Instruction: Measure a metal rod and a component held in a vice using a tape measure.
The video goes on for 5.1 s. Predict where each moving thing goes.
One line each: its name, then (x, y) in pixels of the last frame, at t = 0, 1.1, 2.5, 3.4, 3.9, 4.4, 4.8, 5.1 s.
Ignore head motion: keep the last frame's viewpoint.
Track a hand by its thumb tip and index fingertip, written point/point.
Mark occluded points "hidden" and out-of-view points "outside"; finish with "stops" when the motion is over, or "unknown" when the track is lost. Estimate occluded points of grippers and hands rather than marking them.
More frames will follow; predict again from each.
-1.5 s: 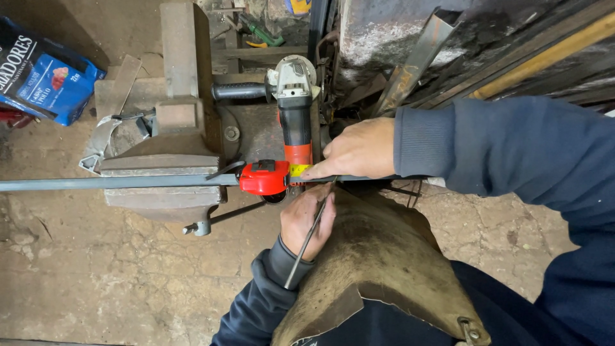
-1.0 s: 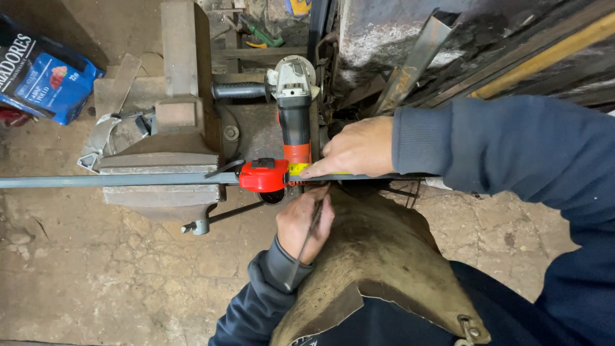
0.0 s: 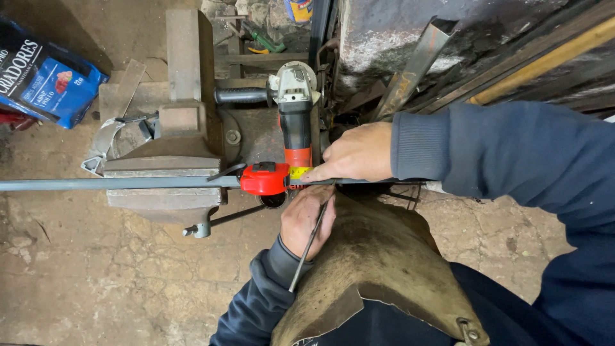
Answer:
red tape measure with yellow blade: (264, 179) (246, 183) (122, 189) (151, 192) (155, 210) stops
thin metal scriber: (310, 242) (227, 198) (107, 201) (132, 213) (114, 253) (249, 245) (260, 244) (261, 244)
left hand: (332, 199)/(328, 191) (238, 196)/(234, 162) (136, 202)/(102, 179) (166, 215)/(122, 178) (148, 232)/(114, 206) (283, 215)/(279, 206) (285, 208)/(280, 200) (286, 208)/(280, 200)
right hand: (340, 175)/(301, 182) (347, 166)/(304, 162) (313, 170)/(261, 181) (314, 175)/(252, 180) (309, 176)/(251, 182) (301, 175)/(248, 187) stops

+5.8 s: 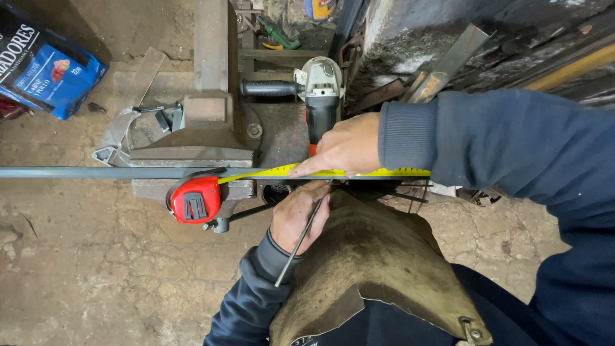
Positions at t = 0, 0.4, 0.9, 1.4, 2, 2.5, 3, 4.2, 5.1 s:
red tape measure with yellow blade: (195, 200) (194, 199) (195, 197) (195, 198) (190, 205) (192, 196) (213, 191) (156, 171) (150, 172)
thin metal scriber: (304, 235) (305, 232) (305, 236) (307, 234) (310, 247) (261, 285) (209, 207) (152, 169) (143, 166)
left hand: (327, 198)/(323, 187) (328, 196)/(324, 186) (328, 201)/(326, 189) (328, 196)/(323, 186) (331, 210)/(325, 210) (263, 247)/(262, 243) (238, 197)/(203, 183) (173, 173)/(142, 156) (165, 172)/(141, 156)
right hand: (341, 169)/(289, 176) (341, 167)/(287, 175) (345, 172)/(289, 175) (342, 168)/(288, 176) (341, 169)/(284, 177) (349, 174)/(285, 176) (339, 157)/(296, 167) (372, 166)/(351, 156) (339, 171)/(298, 163)

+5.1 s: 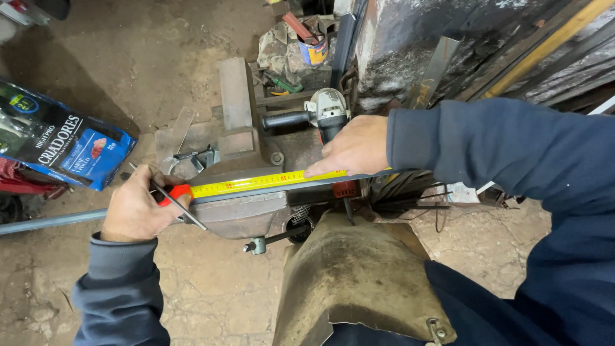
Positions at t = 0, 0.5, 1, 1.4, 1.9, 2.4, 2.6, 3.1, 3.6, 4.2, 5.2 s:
red tape measure with yellow blade: (176, 197) (176, 199) (175, 201) (174, 201) (192, 196) (219, 199) (223, 200) (217, 205) stops
thin metal scriber: (168, 196) (168, 194) (168, 197) (165, 198) (180, 194) (211, 205) (215, 207) (255, 269) (293, 248) stops
left hand: (187, 199)/(165, 188) (186, 200)/(167, 188) (186, 201)/(163, 192) (185, 199)/(160, 195) (206, 199)/(175, 190) (239, 208)/(200, 195) (243, 209)/(207, 192) (288, 244)/(287, 227) (311, 214)/(305, 208) (310, 211)/(305, 203) (311, 208)/(307, 197)
right hand: (344, 177)/(307, 175) (334, 178)/(306, 184) (331, 181)/(297, 191) (321, 180)/(293, 191) (317, 182)/(287, 191) (315, 179)/(283, 191) (307, 184)/(279, 193) stops

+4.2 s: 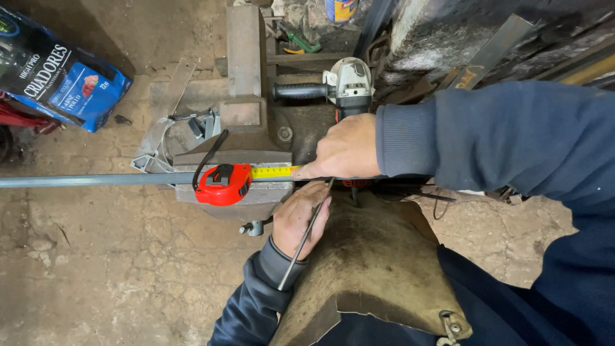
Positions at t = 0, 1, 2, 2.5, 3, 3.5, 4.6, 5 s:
red tape measure with yellow blade: (223, 185) (222, 185) (224, 187) (225, 187) (215, 187) (235, 185) (178, 169) (180, 177)
thin metal scriber: (307, 235) (309, 236) (308, 236) (310, 237) (297, 259) (222, 205) (170, 183) (175, 193)
left hand: (327, 200)/(323, 191) (330, 198)/(326, 185) (330, 199)/(326, 188) (331, 198)/(328, 188) (324, 221)/(323, 213) (256, 197)/(218, 183) (192, 177)/(173, 161) (197, 185)/(172, 173)
right hand: (331, 168)/(291, 175) (330, 168)/(289, 175) (330, 167)/(291, 177) (332, 168)/(293, 177) (325, 168)/(281, 177) (330, 166)/(295, 178) (356, 164)/(341, 135) (363, 170)/(346, 151)

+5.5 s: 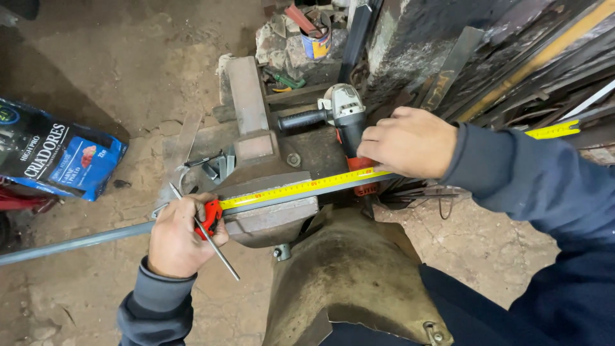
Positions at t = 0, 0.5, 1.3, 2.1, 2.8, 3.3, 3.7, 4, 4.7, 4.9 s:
red tape measure with yellow blade: (207, 216) (206, 213) (200, 216) (193, 222) (182, 227) (167, 228) (170, 227) (193, 230) (199, 236) (198, 237)
thin metal scriber: (205, 232) (202, 226) (198, 227) (187, 232) (178, 235) (164, 235) (166, 234) (189, 240) (175, 334) (207, 311)
left hand: (221, 222)/(205, 206) (220, 217)/(196, 210) (216, 220)/(192, 213) (207, 228)/(184, 217) (196, 232)/(170, 221) (181, 233)/(156, 224) (184, 233)/(158, 224) (211, 238)/(186, 222) (207, 270)/(190, 246) (245, 269)/(261, 247)
right hand: (376, 170)/(362, 156) (400, 169)/(398, 164) (346, 171)/(343, 169) (361, 159)/(354, 157) (325, 187)/(289, 191) (314, 191)/(291, 198) (312, 191)/(288, 204) (313, 190)/(286, 204) (302, 200)/(282, 209) (302, 198)/(278, 210)

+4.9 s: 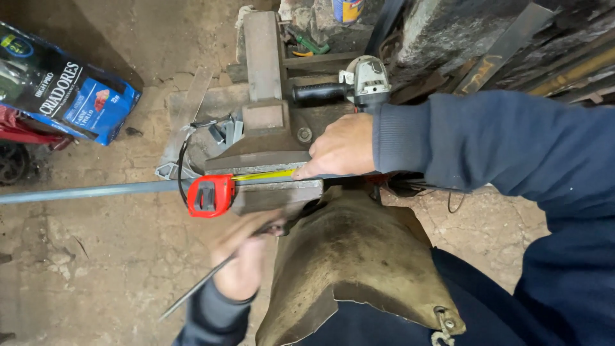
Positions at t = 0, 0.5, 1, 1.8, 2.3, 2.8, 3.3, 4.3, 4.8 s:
thin metal scriber: (216, 269) (279, 240) (293, 231) (299, 231) (299, 232) (304, 236) (291, 238) (304, 237) (270, 261)
left hand: (258, 233)/(274, 213) (308, 208)/(307, 196) (316, 197)/(310, 192) (320, 197)/(316, 192) (320, 196)/(315, 191) (322, 195)/(318, 184) (319, 199)/(314, 195) (323, 199)/(317, 192) (283, 221)/(288, 208)

